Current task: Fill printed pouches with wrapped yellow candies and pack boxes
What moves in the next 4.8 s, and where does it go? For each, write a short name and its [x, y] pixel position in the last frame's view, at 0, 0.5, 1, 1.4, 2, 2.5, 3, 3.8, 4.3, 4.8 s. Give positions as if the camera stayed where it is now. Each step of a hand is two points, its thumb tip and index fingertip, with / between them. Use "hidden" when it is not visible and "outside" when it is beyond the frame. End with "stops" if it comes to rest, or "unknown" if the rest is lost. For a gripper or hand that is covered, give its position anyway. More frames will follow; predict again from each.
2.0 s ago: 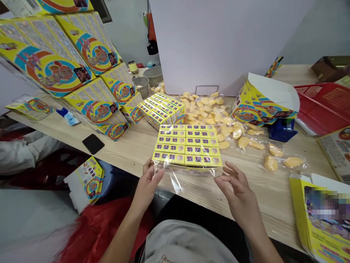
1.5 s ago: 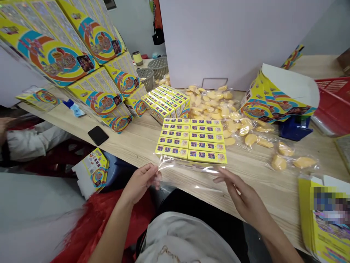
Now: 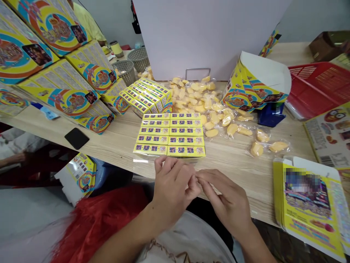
yellow display box of candy packs: [170, 135] [170, 135] [170, 135] [170, 135] [174, 139] [174, 134] [164, 141] [103, 139] [101, 133] [101, 133]
yellow display box of candy packs: [146, 97] [146, 97] [146, 97] [146, 97] [146, 97] [146, 97] [146, 97] [143, 102] [142, 90] [191, 156]
clear plastic bag: [167, 158] [172, 164] [176, 166] [177, 161] [174, 161] [173, 151] hidden hidden hidden hidden
left hand: [189, 172]/[195, 179] [75, 177]/[81, 184] [93, 168]/[98, 167] [135, 178]/[144, 178] [146, 162]/[148, 171] [129, 143]/[130, 140] [168, 157]/[160, 135] [138, 127]/[130, 113] [144, 114]/[151, 95] [171, 145]/[177, 131]
right hand: [202, 182]/[193, 178] [205, 181]/[200, 183] [196, 185]/[202, 180] [193, 177]/[198, 175] [193, 166]/[195, 167] [220, 152]/[224, 150] [185, 144]/[187, 130] [156, 85]/[158, 84] [155, 78]/[153, 68] [192, 186]/[196, 174]

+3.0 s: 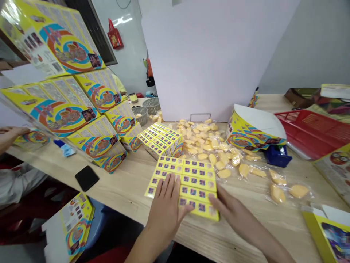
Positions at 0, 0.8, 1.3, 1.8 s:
yellow display box of candy packs: [183, 186] [126, 184] [125, 177] [125, 177]
yellow display box of candy packs: [161, 140] [160, 144] [164, 139] [212, 205]
left hand: [191, 207]/[180, 179] [158, 170]/[152, 157] [165, 158]/[171, 141] [194, 193]/[197, 177]
right hand: [209, 193]/[205, 174] [172, 131]/[173, 129] [180, 134]/[177, 126] [222, 249]/[220, 229]

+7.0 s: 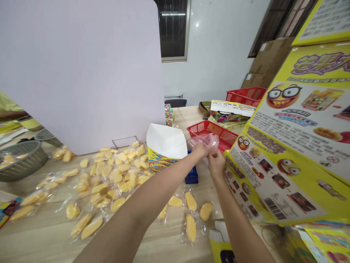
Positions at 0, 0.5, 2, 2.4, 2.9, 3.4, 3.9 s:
clear plastic bag: [206, 142] [206, 145] outside hidden hidden hidden hidden
stack of clear plastic bags: [210, 145] [212, 146] [201, 150] [202, 158] stops
left hand: [212, 146]/[209, 151] [202, 144]/[201, 146] outside outside unknown
right hand: [208, 149]/[208, 152] [215, 149]/[221, 145] [197, 155]/[197, 151] unknown

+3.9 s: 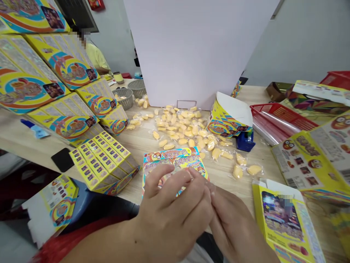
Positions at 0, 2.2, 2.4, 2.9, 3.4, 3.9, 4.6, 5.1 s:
yellow display box of candy packs: [172, 164] [172, 164] [172, 164] [172, 164] [172, 164] [172, 164] [175, 177] [175, 170]
clear plastic bag: [180, 179] [220, 134] [245, 144] [279, 143] [228, 140] [173, 183] [173, 173] [172, 163]
left hand: [203, 201]/[210, 198] [221, 157]/[206, 119] [212, 113]/[209, 113] [251, 104]/[236, 110] [200, 89]/[203, 101] [142, 170]/[148, 180] [148, 155]/[146, 164] [142, 152]/[143, 163]
right hand: [200, 201]/[185, 175] [206, 164]/[199, 130] [202, 191]/[226, 131] [190, 169]/[255, 121] [248, 152]/[333, 138] [205, 159]/[202, 164] [192, 149]/[196, 156] [197, 145]/[199, 151]

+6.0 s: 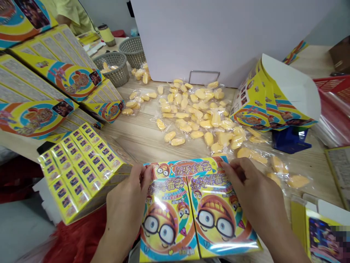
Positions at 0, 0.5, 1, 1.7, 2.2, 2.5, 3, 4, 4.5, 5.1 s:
yellow display box of candy packs: [195, 209] [193, 213] [194, 212] [194, 212] [194, 212] [194, 209] outside [188, 218] stops
clear plastic bag: [195, 212] [193, 221] [197, 249] outside [196, 232] [194, 228] outside outside outside outside
left hand: [145, 171]/[141, 174] [178, 198]/[164, 165] outside/[133, 245] outside [166, 262]/[167, 256] [165, 246]/[165, 237] outside outside outside outside
right hand: [226, 163]/[232, 171] [206, 189]/[200, 162] [292, 249]/[261, 241] outside [229, 259]/[225, 245] [219, 246]/[213, 233] outside outside outside outside

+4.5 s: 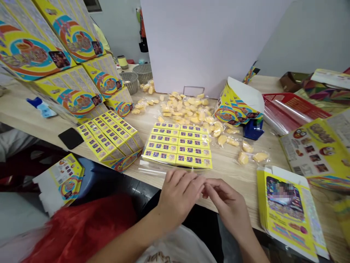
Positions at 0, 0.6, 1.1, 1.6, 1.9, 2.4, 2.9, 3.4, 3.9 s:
clear plastic bag: [174, 167] [175, 165] [174, 166] [174, 166] [175, 165] [176, 169] [179, 174] [176, 174] [178, 170]
left hand: [201, 188]/[206, 184] [205, 187]/[207, 181] [198, 184]/[202, 184] [202, 186]/[205, 182] [207, 189]/[206, 187] [105, 165]/[104, 172] [112, 199]/[112, 199] [151, 177]/[150, 184] [153, 168]/[153, 175]
right hand: [206, 186]/[201, 185] [205, 190]/[196, 190] [206, 191]/[196, 185] [205, 190]/[196, 192] [205, 191]/[195, 190] [212, 187]/[202, 182] [206, 191]/[200, 191] [201, 189]/[205, 183] [200, 178]/[199, 180]

